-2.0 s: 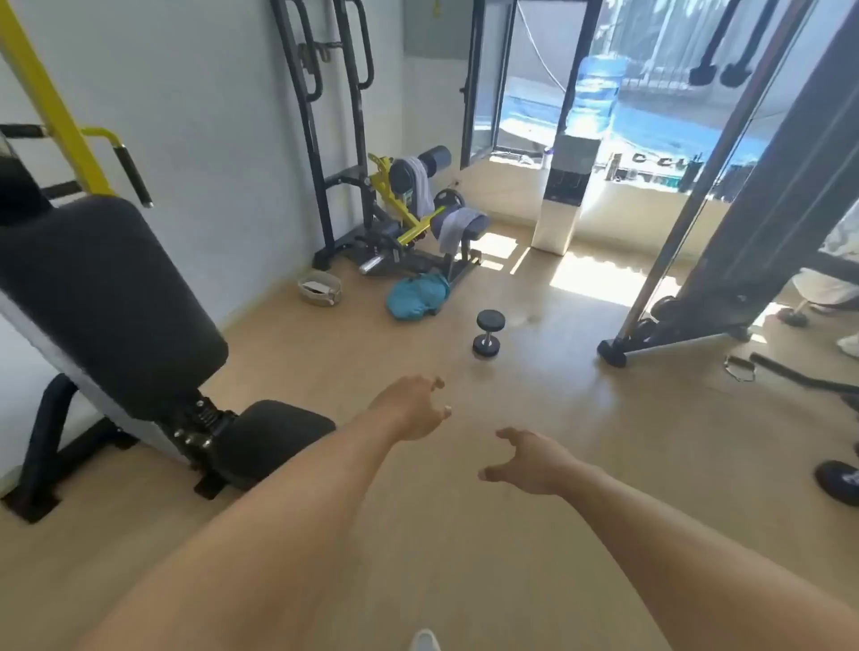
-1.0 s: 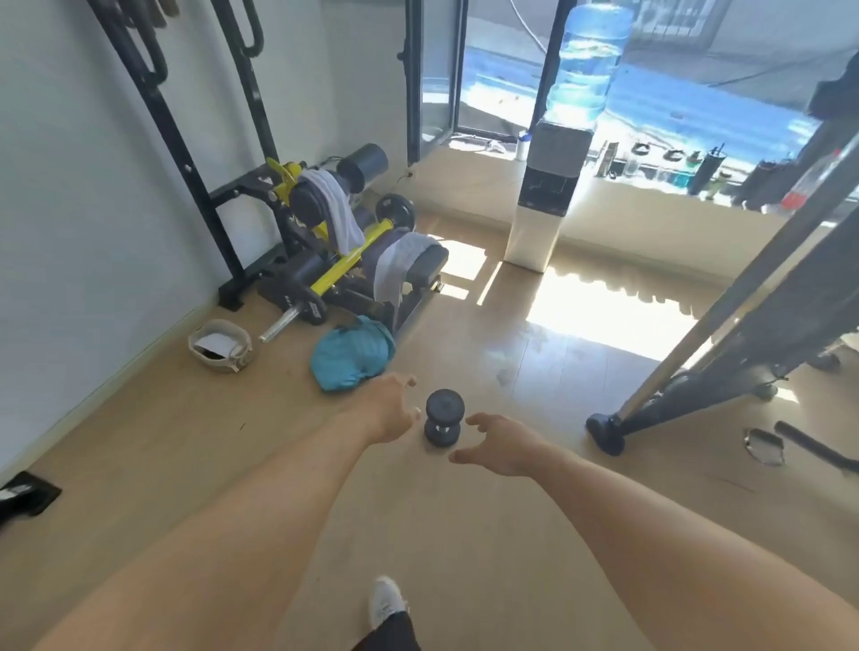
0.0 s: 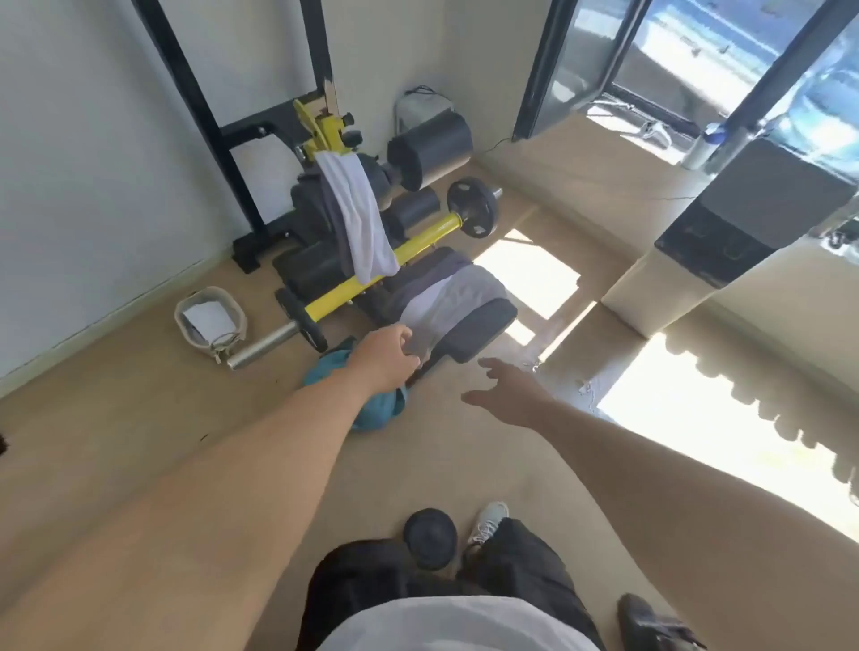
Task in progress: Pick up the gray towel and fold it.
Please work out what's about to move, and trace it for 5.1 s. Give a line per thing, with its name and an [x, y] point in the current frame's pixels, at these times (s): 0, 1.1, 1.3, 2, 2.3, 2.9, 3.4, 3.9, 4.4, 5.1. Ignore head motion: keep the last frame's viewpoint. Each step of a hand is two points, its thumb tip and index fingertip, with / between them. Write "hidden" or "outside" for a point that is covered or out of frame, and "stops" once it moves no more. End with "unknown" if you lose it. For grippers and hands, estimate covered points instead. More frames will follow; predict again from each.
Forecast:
gray towel: [451, 302] [451, 302] [451, 302] [446, 316] [443, 317] [431, 326] [362, 339] [363, 344] [366, 357] [389, 342]
left hand: [416, 356]/[410, 332] [423, 313]/[420, 306] [428, 310]/[427, 302] [430, 316]/[429, 305] [433, 329]/[425, 304] [435, 333]/[425, 310] [337, 316]/[346, 323] [308, 318]/[312, 336] [356, 318]/[354, 332] [390, 330]/[389, 323]
right hand: [463, 392]/[481, 358] [448, 286]/[436, 281] [435, 280]/[435, 289] [445, 293]/[441, 292] [452, 289]/[450, 287] [428, 283]/[421, 282] [369, 335]/[381, 332] [373, 323]/[381, 329] [355, 333]/[358, 333] [386, 316]/[383, 316]

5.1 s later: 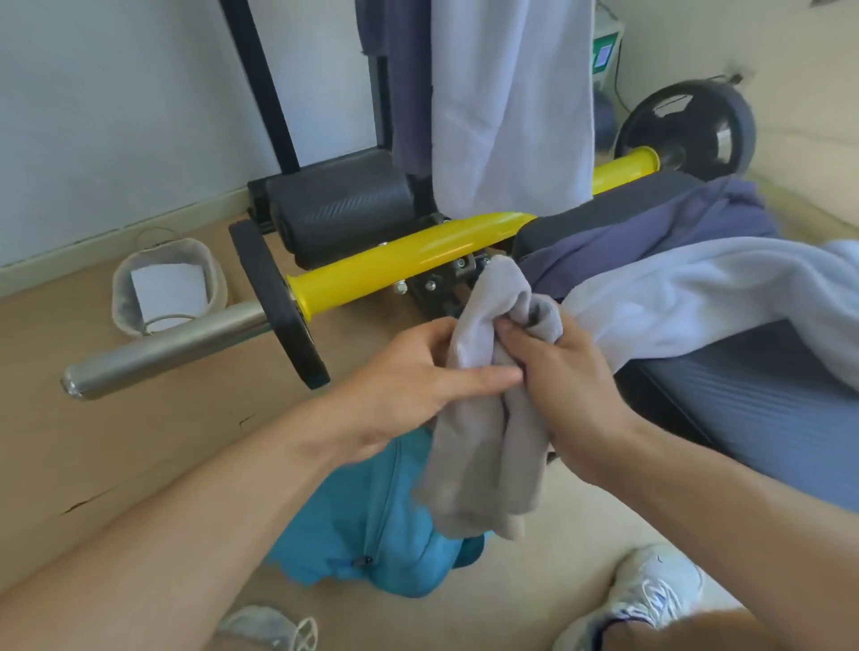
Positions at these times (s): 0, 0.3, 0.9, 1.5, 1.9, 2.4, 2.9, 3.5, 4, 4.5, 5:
gray towel: [490, 409] [486, 435] [330, 459] [401, 482] [370, 494] [396, 523] [413, 506] [384, 513] [367, 510] [369, 465] [356, 441]
left hand: [512, 374]/[506, 349] [438, 391]/[455, 412] [352, 382]/[360, 301] [390, 366]/[415, 329] [364, 359]/[375, 342] [364, 358]/[391, 356] [368, 370]/[411, 355] [389, 383]/[406, 366] [334, 365]/[356, 352] [273, 315]/[292, 312] [176, 286]/[199, 283]
right hand: [501, 323]/[491, 322] [480, 291]/[482, 290] [424, 369]/[371, 318] [403, 350]/[417, 351] [383, 384]/[381, 383] [378, 399]/[367, 384] [391, 372]/[411, 366] [393, 381]/[400, 353] [393, 473]/[416, 408] [400, 444]/[413, 386] [438, 443]/[455, 403]

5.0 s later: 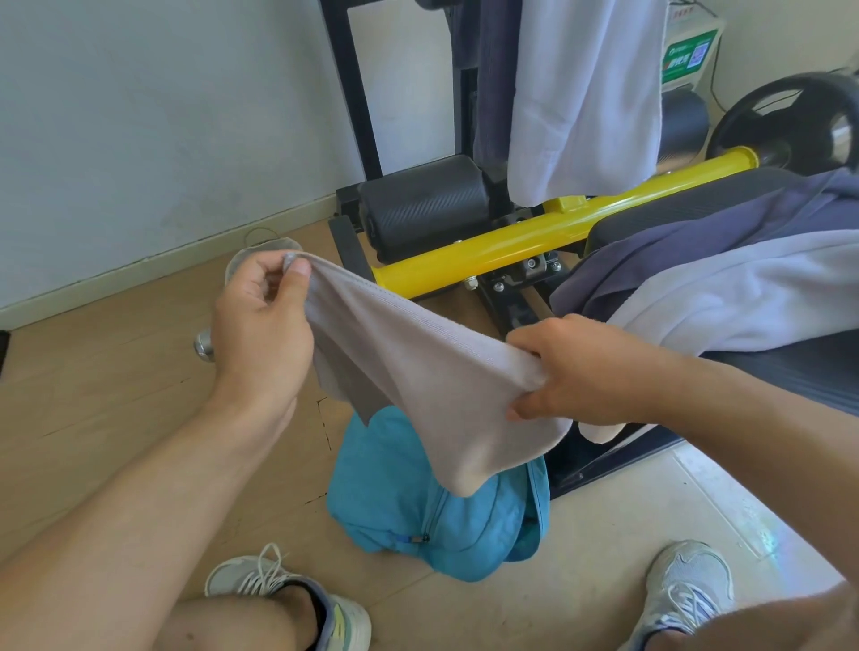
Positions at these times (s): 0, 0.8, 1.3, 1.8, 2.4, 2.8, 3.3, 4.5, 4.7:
gray towel: [436, 378] [452, 371] [459, 433] [454, 427] [456, 419] [463, 431] [418, 378] [438, 405] [426, 392]
left hand: [298, 257]/[314, 256] [377, 298]/[381, 317] [466, 359]/[444, 367] [472, 362]/[454, 367] [479, 367]/[464, 383] [480, 357]/[469, 362] [357, 291]/[290, 319] [440, 342]/[420, 333] [414, 314]/[413, 305]
right hand: [501, 411]/[518, 377] [502, 342]/[501, 337] [491, 348]/[472, 322] [469, 351]/[475, 352] [491, 349]/[498, 338] [488, 359]/[476, 335] [540, 370]/[569, 389] [462, 353]/[466, 364] [461, 360]/[461, 369]

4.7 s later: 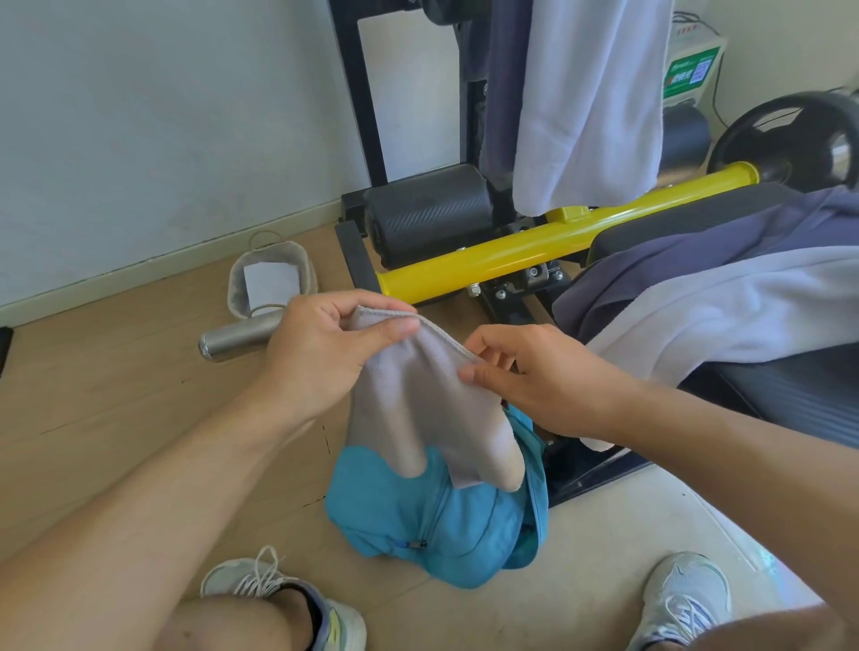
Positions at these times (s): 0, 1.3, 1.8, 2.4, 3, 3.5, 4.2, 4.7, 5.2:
gray towel: [429, 396] [453, 407] [460, 408] [454, 395] [484, 424] [463, 406] [466, 417] [452, 383] [476, 405]
left hand: [420, 319]/[419, 310] [432, 330]/[442, 322] [446, 339]/[455, 325] [441, 334]/[468, 322] [451, 350]/[454, 332] [453, 339]/[451, 316] [453, 368]/[450, 332] [417, 339]/[422, 314] [437, 358]/[442, 338]
right hand: [464, 366]/[464, 375] [479, 375]/[459, 332] [464, 352]/[458, 340] [467, 344]/[465, 334] [471, 340]/[455, 318] [472, 334]/[451, 312] [491, 389]/[498, 355] [521, 354]/[511, 338] [556, 347]/[524, 349]

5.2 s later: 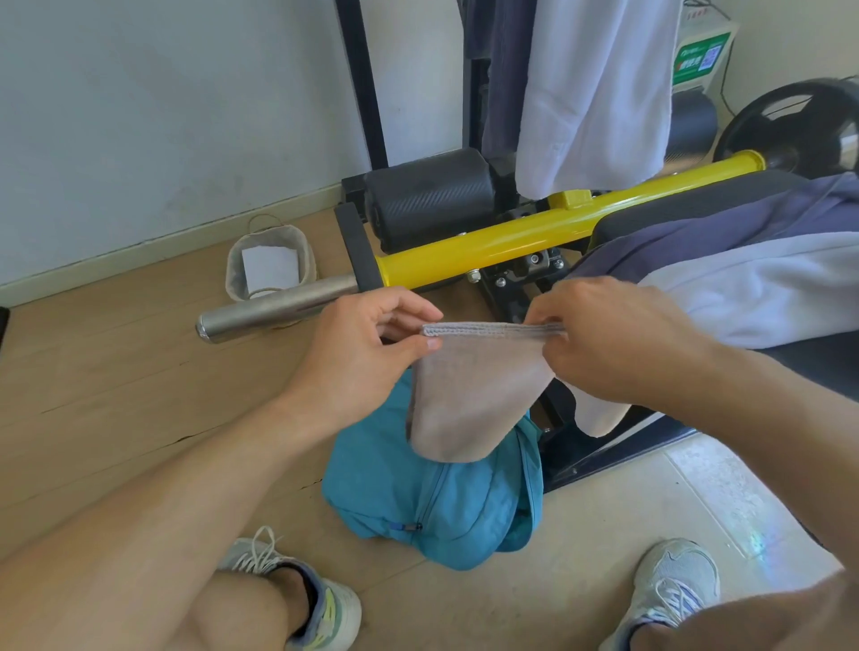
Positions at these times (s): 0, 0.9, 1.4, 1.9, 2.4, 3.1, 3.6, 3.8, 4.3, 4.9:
gray towel: [474, 387] [469, 373] [442, 410] [498, 436] [403, 407] [416, 403] [418, 382] [405, 374] [402, 380] [396, 379]
left hand: [435, 339]/[440, 319] [412, 312]/[432, 299] [452, 343]/[470, 316] [460, 329]/[460, 384] [419, 323]/[427, 342] [414, 353]/[433, 350] [368, 302]/[376, 320] [375, 302]/[386, 315] [390, 319]/[406, 324] [394, 321]/[412, 322]
right hand: [555, 330]/[522, 332] [539, 327]/[527, 330] [452, 388]/[453, 325] [461, 343]/[470, 353] [460, 389]/[420, 335] [432, 411]/[446, 395] [443, 392]/[472, 359] [437, 384]/[457, 362] [430, 373]/[440, 356] [425, 371]/[428, 368]

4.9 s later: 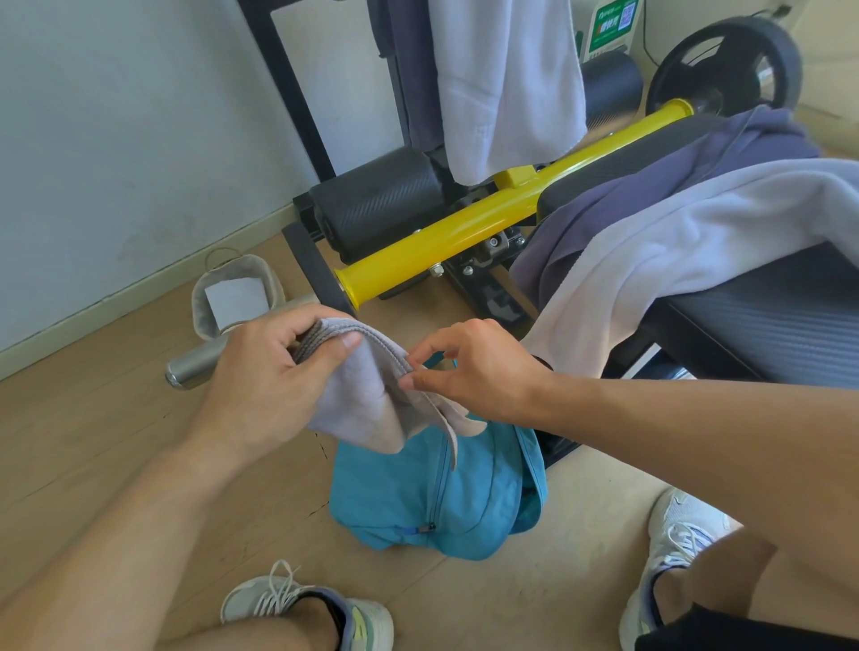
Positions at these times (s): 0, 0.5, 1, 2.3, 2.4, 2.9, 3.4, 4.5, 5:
gray towel: [369, 389] [371, 415] [366, 408] [377, 479] [369, 478] [344, 414] [371, 378] [404, 431] [404, 428]
left hand: [354, 333]/[370, 331] [344, 329]/[364, 335] [322, 323]/[321, 351] [397, 448]/[395, 430] [374, 432]/[379, 435] [294, 367]/[301, 373] [354, 332]/[330, 326] [400, 331]/[398, 377] [394, 344]/[412, 356]
right hand: [398, 375]/[402, 371] [389, 411]/[395, 405] [400, 383]/[396, 364] [405, 444]/[395, 439] [416, 453]/[407, 446] [436, 379]/[447, 379] [426, 323]/[426, 310] [419, 344]/[426, 336] [420, 355]/[427, 344]

